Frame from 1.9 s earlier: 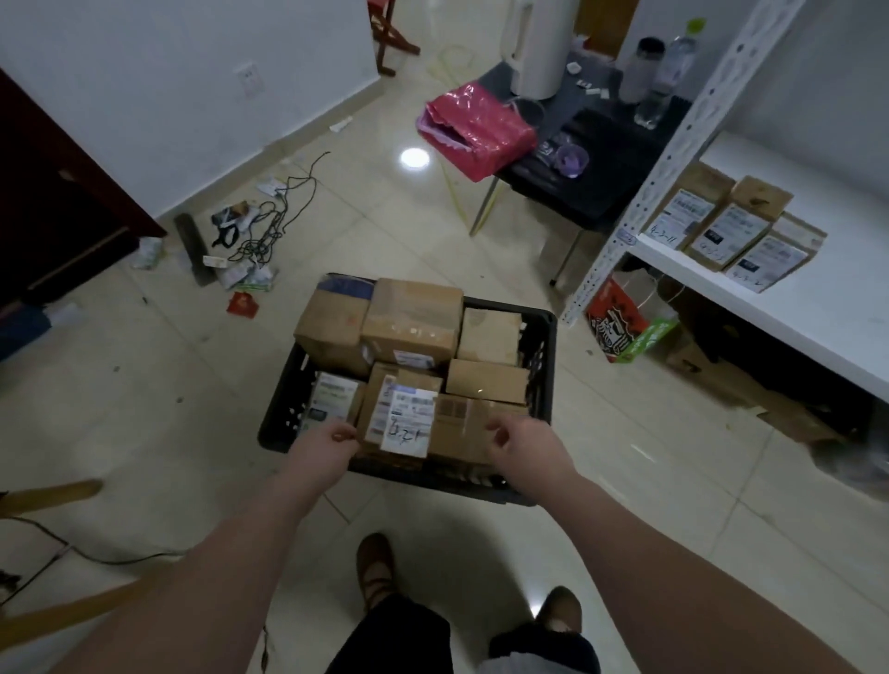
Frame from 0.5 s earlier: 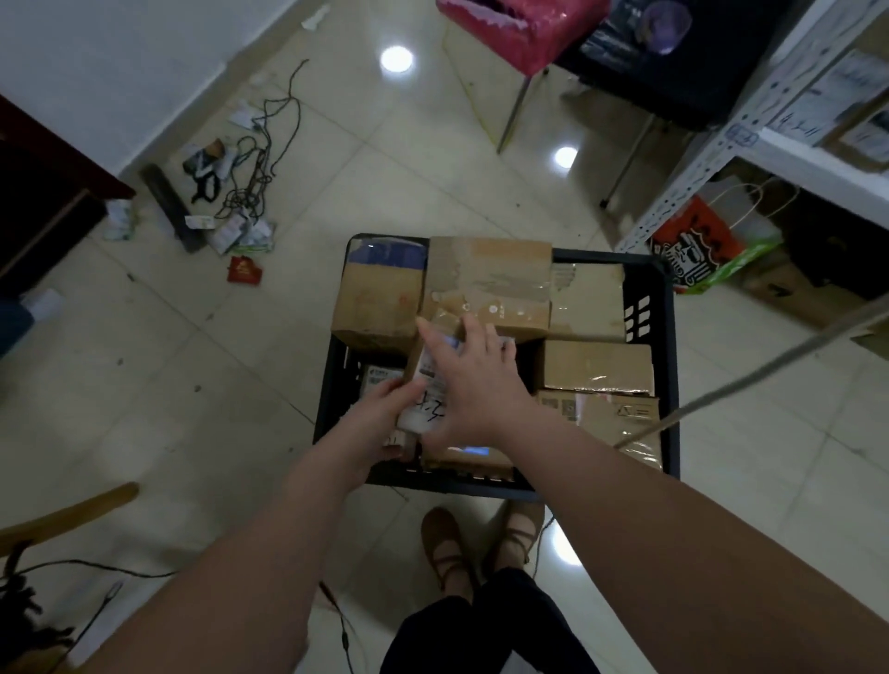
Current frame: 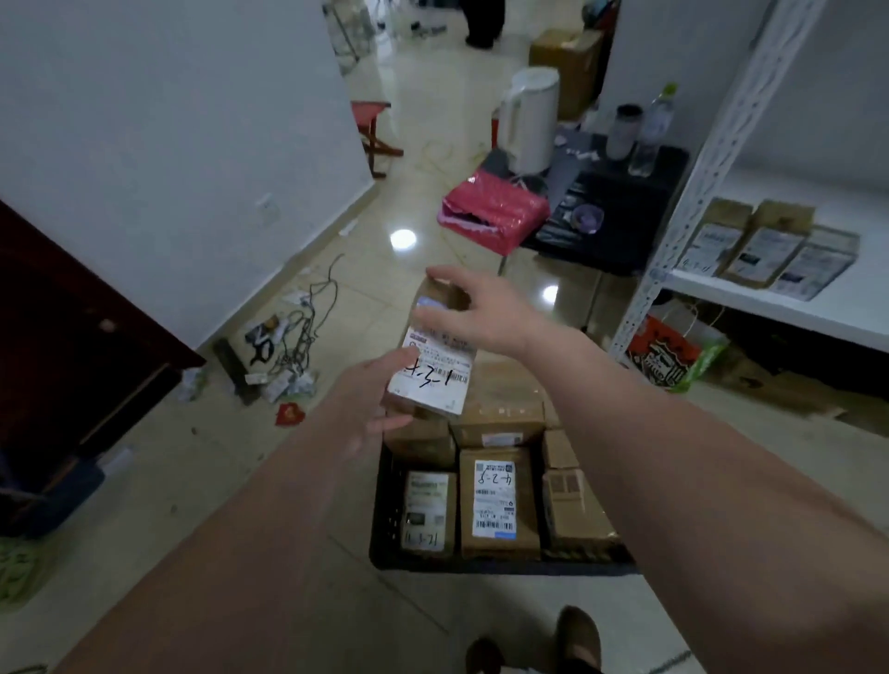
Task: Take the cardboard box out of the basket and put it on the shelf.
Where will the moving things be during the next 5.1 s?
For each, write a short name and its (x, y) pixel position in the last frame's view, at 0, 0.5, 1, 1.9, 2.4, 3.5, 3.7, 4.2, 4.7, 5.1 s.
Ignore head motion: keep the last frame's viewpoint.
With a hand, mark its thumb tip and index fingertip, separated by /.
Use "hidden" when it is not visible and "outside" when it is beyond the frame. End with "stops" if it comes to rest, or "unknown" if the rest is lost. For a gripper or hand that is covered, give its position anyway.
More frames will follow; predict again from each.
small cardboard box marked 4-3-1: (435, 350) (651, 37) hidden hidden hidden outside outside outside (862, 289) (858, 279)
left hand: (418, 353)/(421, 364) outside/(633, 54) unknown
right hand: (413, 311)/(426, 269) outside unknown

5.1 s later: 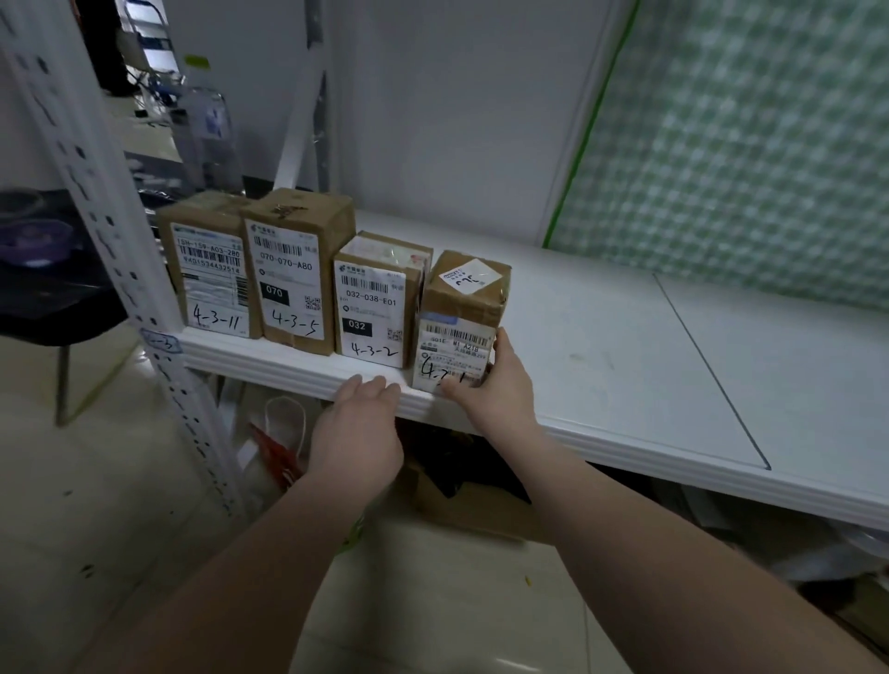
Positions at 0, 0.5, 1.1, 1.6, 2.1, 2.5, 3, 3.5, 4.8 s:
left hand: (387, 417)/(397, 370) (384, 415)/(396, 381) (388, 419)/(397, 384) (394, 421)/(397, 387) (394, 427)/(394, 394) (396, 397)/(391, 377) unknown
right hand: (438, 383)/(470, 341) (433, 370)/(459, 341) (443, 369)/(459, 341) (452, 372)/(461, 345) (462, 381)/(473, 348) (496, 337)/(511, 309) unknown

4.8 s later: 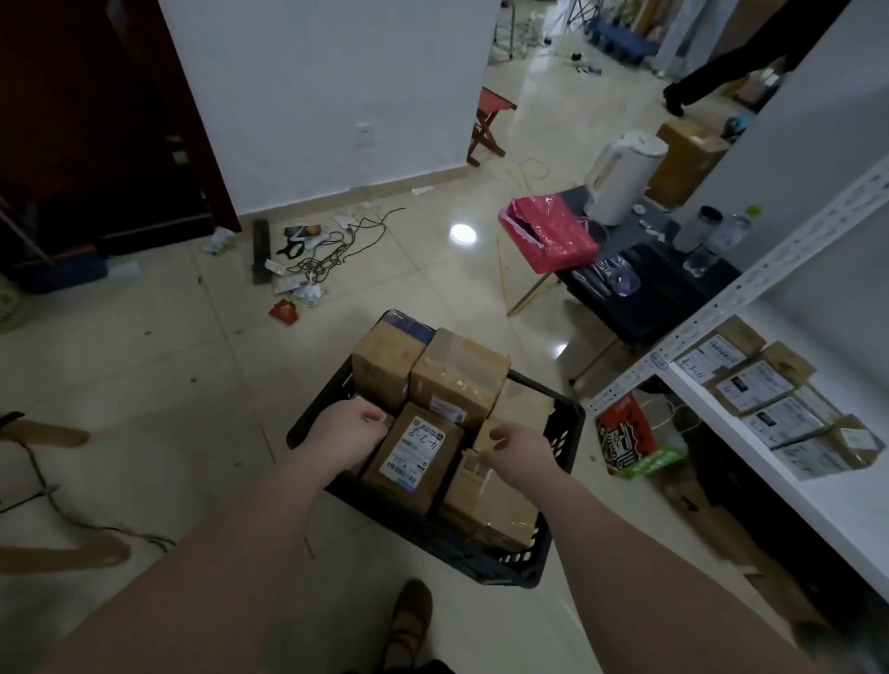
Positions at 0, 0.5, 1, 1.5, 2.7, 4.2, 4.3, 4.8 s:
SF cardboard box with red and white tape: (489, 503) (489, 503) (479, 504) (490, 487) (817, 310) hidden hidden hidden
left hand: (384, 422)/(392, 429) (440, 443)/(442, 440) (469, 474)/(481, 462) (453, 478)/(483, 433) (767, 322)/(752, 280) unknown
right hand: (480, 449)/(488, 432) (496, 495)/(522, 453) (487, 533)/(508, 454) (491, 516)/(520, 438) (818, 434)/outside unknown

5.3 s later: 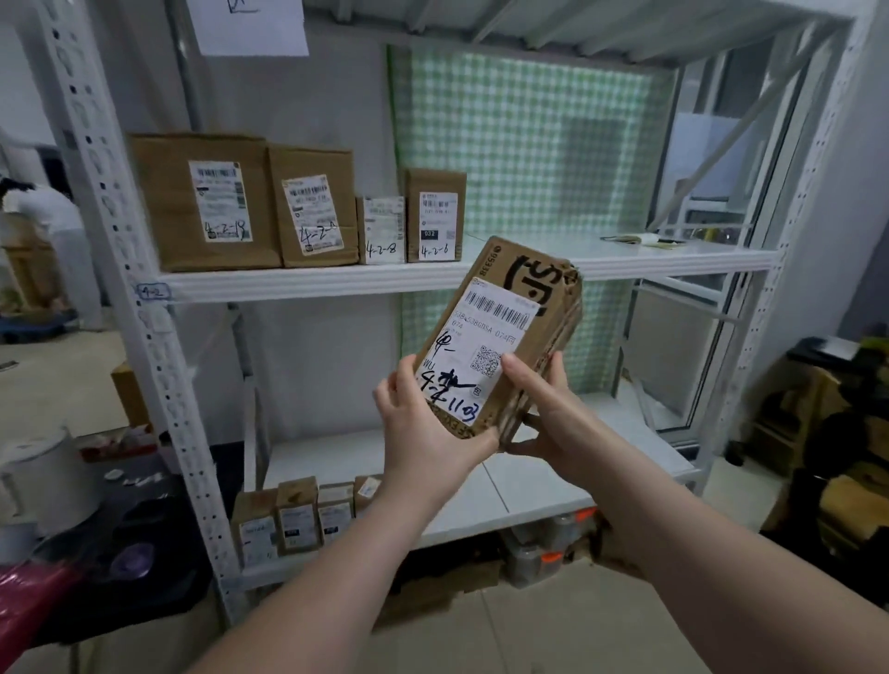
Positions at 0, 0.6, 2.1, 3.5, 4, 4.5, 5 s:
SF cardboard box with red and white tape: (497, 341) (538, 198) (490, 207) stops
left hand: (499, 428)/(424, 351) (502, 265)/(497, 232) (463, 269)/(455, 259) (395, 367)/(388, 354) outside outside outside
right hand: (496, 362)/(531, 339) (524, 238)/(557, 210) (493, 242)/(505, 222) (425, 342)/(418, 337) outside outside outside

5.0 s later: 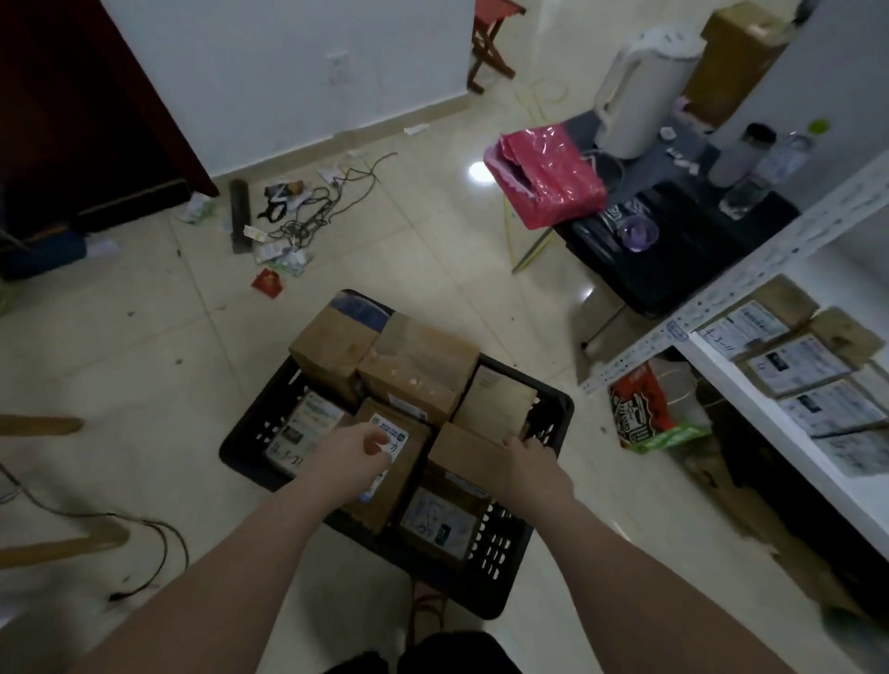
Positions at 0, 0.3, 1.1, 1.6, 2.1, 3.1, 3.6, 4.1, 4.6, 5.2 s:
flat cardboard box marked 4-3-8: (468, 460) (464, 462) (512, 418) (837, 358) outside hidden hidden hidden outside outside
left hand: (390, 446)/(389, 432) (405, 436)/(408, 427) (481, 373)/(464, 345) (718, 350)/(678, 286) unknown
right hand: (501, 486)/(508, 444) (495, 494)/(499, 438) (655, 398)/(637, 392) outside unknown

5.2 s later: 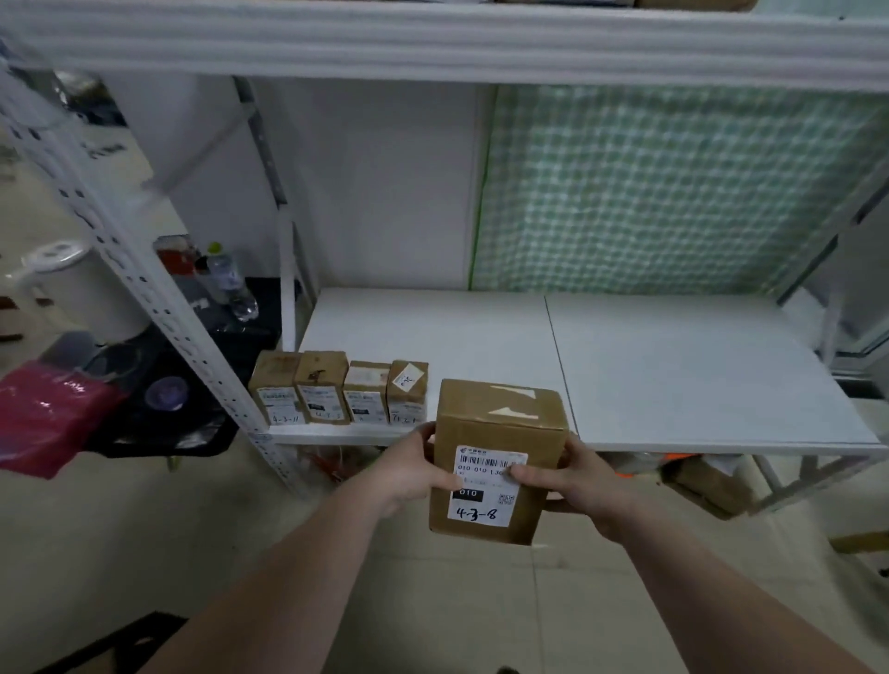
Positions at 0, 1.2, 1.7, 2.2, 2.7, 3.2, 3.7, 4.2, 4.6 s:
flat cardboard box marked 4-3-8: (496, 461) (469, 390) (464, 393) (464, 387) (464, 381) (464, 379) (460, 389) stops
left hand: (466, 484)/(455, 437) (428, 452)/(422, 431) (433, 458)/(424, 427) (432, 459)/(424, 429) (428, 458)/(425, 438) (427, 459)/(426, 441) (424, 468)/(421, 437) (370, 505)/(375, 487) outside
right hand: (503, 477)/(521, 437) (473, 431)/(485, 399) (473, 433)/(478, 400) (458, 430)/(478, 400) (456, 426)/(477, 396) (458, 424)/(475, 399) (476, 435)/(491, 411) (439, 496)/(442, 487) outside/(375, 662)

